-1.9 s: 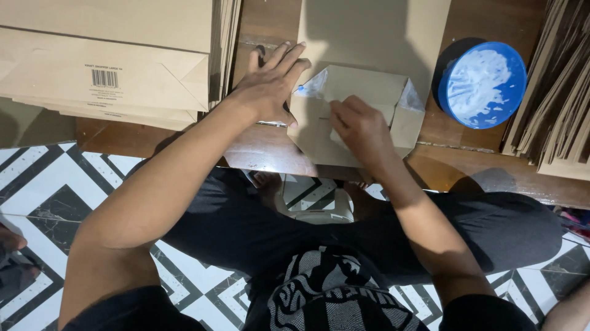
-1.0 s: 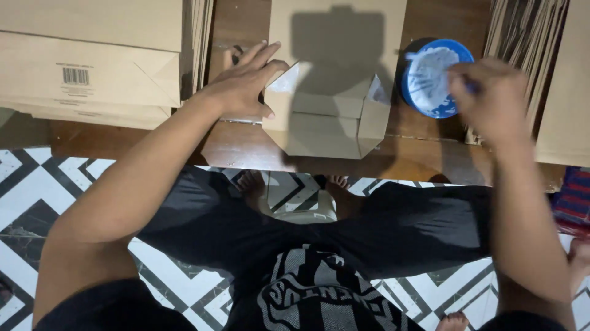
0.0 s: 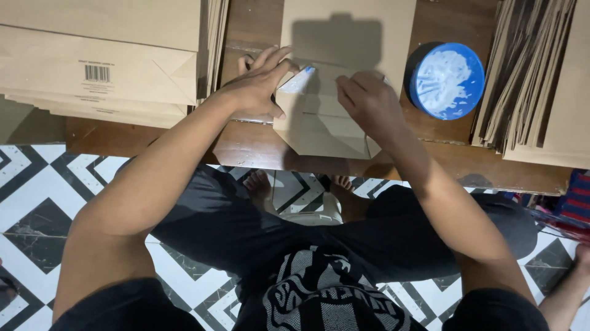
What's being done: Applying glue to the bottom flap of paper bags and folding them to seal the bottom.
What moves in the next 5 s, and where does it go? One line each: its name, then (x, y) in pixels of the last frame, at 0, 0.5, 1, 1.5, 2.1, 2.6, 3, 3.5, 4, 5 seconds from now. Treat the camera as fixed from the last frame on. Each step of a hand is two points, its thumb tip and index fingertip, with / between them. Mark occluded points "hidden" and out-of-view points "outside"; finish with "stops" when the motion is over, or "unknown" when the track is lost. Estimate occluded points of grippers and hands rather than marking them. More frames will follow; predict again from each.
brown paper bag with folded bottom: (343, 74) (346, 72) (348, 71) (350, 76) (349, 80) stops
thin glue applicator stick: (330, 77) (473, 84) (484, 93) (492, 91) stops
left hand: (275, 120)/(294, 75) (277, 117)/(291, 82) (278, 116)/(297, 90) (286, 117)/(294, 102) (285, 128)/(307, 121) (293, 131)/(296, 105) (289, 132)/(308, 119) (299, 136)/(308, 103) (298, 138)/(313, 120) (295, 137)/(309, 129)
right hand: (345, 85)/(342, 80) (489, 86)/(491, 78) (473, 91)/(486, 86) (379, 137)/(380, 99) (375, 147)/(363, 136) (375, 144)/(381, 114) (373, 145)/(367, 134) (372, 142)/(370, 113) (373, 148)/(362, 129) (375, 138)/(367, 136)

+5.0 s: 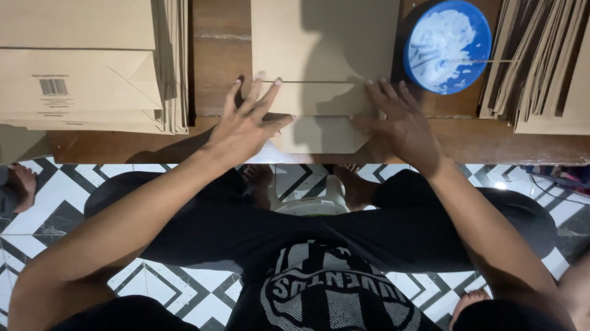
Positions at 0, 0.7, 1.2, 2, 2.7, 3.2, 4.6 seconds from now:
brown paper bag with folded bottom: (323, 66) (326, 50) (318, 44) (327, 38) stops
thin glue applicator stick: (479, 61) (477, 76) (476, 83) (465, 73) (467, 74) (459, 75) (431, 67)
blue glue bowl: (447, 48) (447, 48) (447, 48) (447, 48) (447, 48) (447, 48) (459, 53)
left hand: (277, 133)/(291, 123) (279, 136)/(296, 110) (280, 126)/(290, 95) (288, 127)/(297, 98) (284, 124)/(291, 93) (321, 116)/(319, 61) (415, 104)/(416, 25)
right hand: (366, 125)/(356, 124) (451, 91)/(440, 86) (486, 105)/(509, 84) (482, 76)/(485, 64) (485, 77)/(488, 67) (479, 78)/(485, 66) (444, 70)/(439, 63)

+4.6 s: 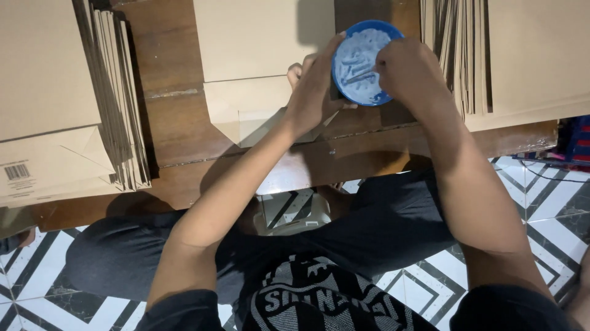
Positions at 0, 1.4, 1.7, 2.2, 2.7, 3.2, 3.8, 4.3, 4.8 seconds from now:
brown paper bag with folded bottom: (267, 63) (267, 63) (250, 70) (233, 72) (248, 75) (253, 76) (259, 78) stops
thin glue applicator stick: (371, 71) (399, 54) (405, 48) (398, 47) (321, 122) (310, 124) (305, 136) (315, 123) (330, 105)
left hand: (365, 108)/(340, 39) (336, 104)/(324, 45) (241, 128)/(251, 108) (252, 129)/(259, 110) (254, 147)/(271, 112) (269, 158)/(276, 111) stops
right hand: (387, 69)/(382, 63) (420, 52)/(417, 46) (435, 44)/(427, 36) (422, 48)/(419, 45) (330, 122)/(326, 116) (303, 125)/(302, 120) (308, 136)/(301, 130) (320, 127)/(316, 126) (336, 110)/(328, 106)

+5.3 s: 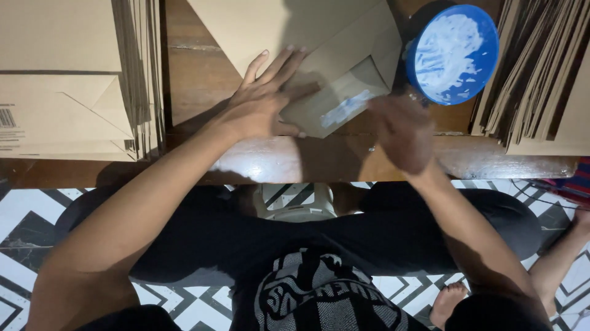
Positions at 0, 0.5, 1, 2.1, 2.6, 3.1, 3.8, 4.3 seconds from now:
thin glue applicator stick: (366, 104) (370, 107) (386, 103) (397, 98) (375, 110) (390, 104) (344, 130) (340, 128)
left hand: (301, 141)/(318, 86) (302, 141)/(317, 86) (304, 141)/(318, 87) (299, 145)/(306, 115) (299, 142)/(303, 113) (299, 143)/(305, 114) (296, 140)/(305, 108) (292, 142)/(307, 108)
right hand: (377, 109)/(369, 104) (381, 113)/(374, 107) (396, 106)/(392, 103) (405, 103)/(403, 95) (381, 109)/(381, 107) (399, 106)/(394, 99) (354, 129)/(346, 122) (352, 129)/(338, 120)

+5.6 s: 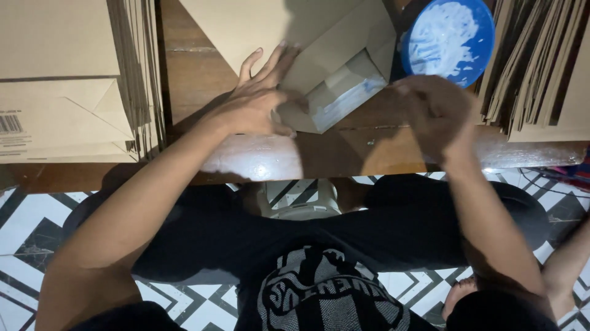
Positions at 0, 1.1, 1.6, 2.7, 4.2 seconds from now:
brown paper bag with folded bottom: (297, 40) (296, 30) (292, 35) (296, 52) (294, 55)
thin glue applicator stick: (387, 86) (464, 24) (466, 25) (379, 93) (368, 122)
left hand: (285, 137)/(301, 110) (280, 140)/(294, 119) (266, 137)/(282, 123) (282, 117)/(290, 87) (287, 98)/(284, 89)
right hand: (409, 89)/(405, 85) (458, 21)/(456, 26) (474, 17)/(470, 17) (384, 91)/(383, 82) (381, 131)/(377, 134)

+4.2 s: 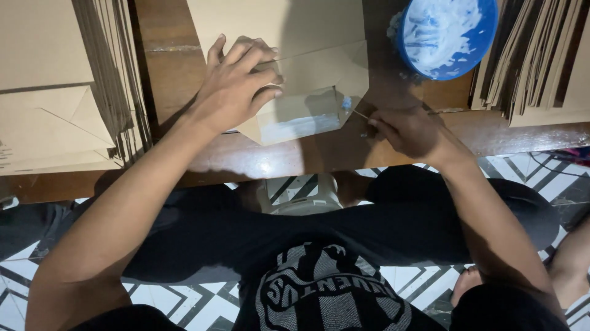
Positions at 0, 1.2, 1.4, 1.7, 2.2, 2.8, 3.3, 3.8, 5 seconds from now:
thin glue applicator stick: (364, 116) (366, 115) (374, 108) (368, 105) (372, 103) (376, 102) (379, 104) (382, 99) (366, 96)
right hand: (378, 124)/(374, 128) (379, 123)/(378, 125) (387, 118)/(386, 118) (382, 114)/(377, 108) (389, 108)/(384, 100) (393, 111)/(388, 106) (394, 114)/(392, 111) (395, 110)/(392, 109) (383, 104)/(379, 93)

